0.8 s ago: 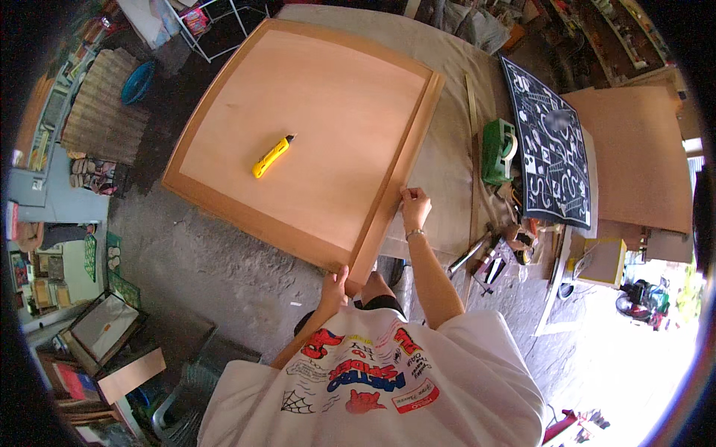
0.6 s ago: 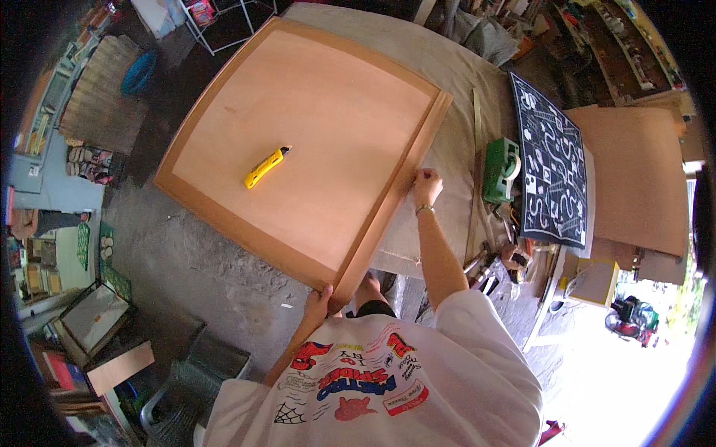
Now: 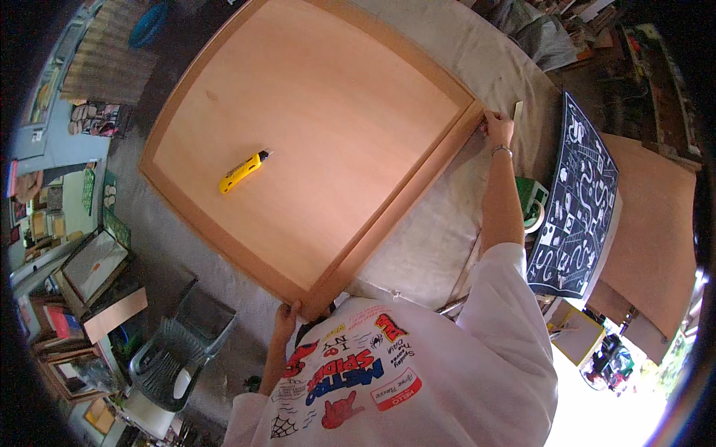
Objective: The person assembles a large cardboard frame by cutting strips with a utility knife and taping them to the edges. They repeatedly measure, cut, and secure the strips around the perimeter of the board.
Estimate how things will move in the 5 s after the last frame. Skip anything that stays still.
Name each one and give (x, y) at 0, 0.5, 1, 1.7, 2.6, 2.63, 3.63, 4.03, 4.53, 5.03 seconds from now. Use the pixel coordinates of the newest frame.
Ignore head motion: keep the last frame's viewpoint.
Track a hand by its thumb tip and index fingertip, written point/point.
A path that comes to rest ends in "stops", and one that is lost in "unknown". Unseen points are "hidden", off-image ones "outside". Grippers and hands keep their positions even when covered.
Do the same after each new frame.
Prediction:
yellow utility knife: (243, 172) (243, 172) (243, 172) (250, 154) (321, 324) (321, 324) (318, 319) (327, 322) (388, 309) (491, 131)
roll of brown tape: hidden hidden hidden hidden hidden hidden hidden hidden (289, 320) (308, 237)
left hand: (299, 300)/(301, 299) (297, 297)/(297, 295) (304, 294)/(308, 284) (323, 299)/(312, 289) (317, 308)/(302, 290) (317, 308)/(302, 290) (315, 306)/(308, 290) (315, 305)/(307, 289) (289, 322)/(275, 298) (293, 249)/(267, 236)
right hand: (489, 112)/(490, 118) (474, 126)/(475, 137) (338, 291)/(343, 297) (252, 170)/(266, 146) (332, 317)/(326, 301) (332, 316)/(325, 301) (328, 310)/(322, 294) (337, 314)/(332, 298) (386, 299)/(396, 288) (482, 126)/(490, 126)

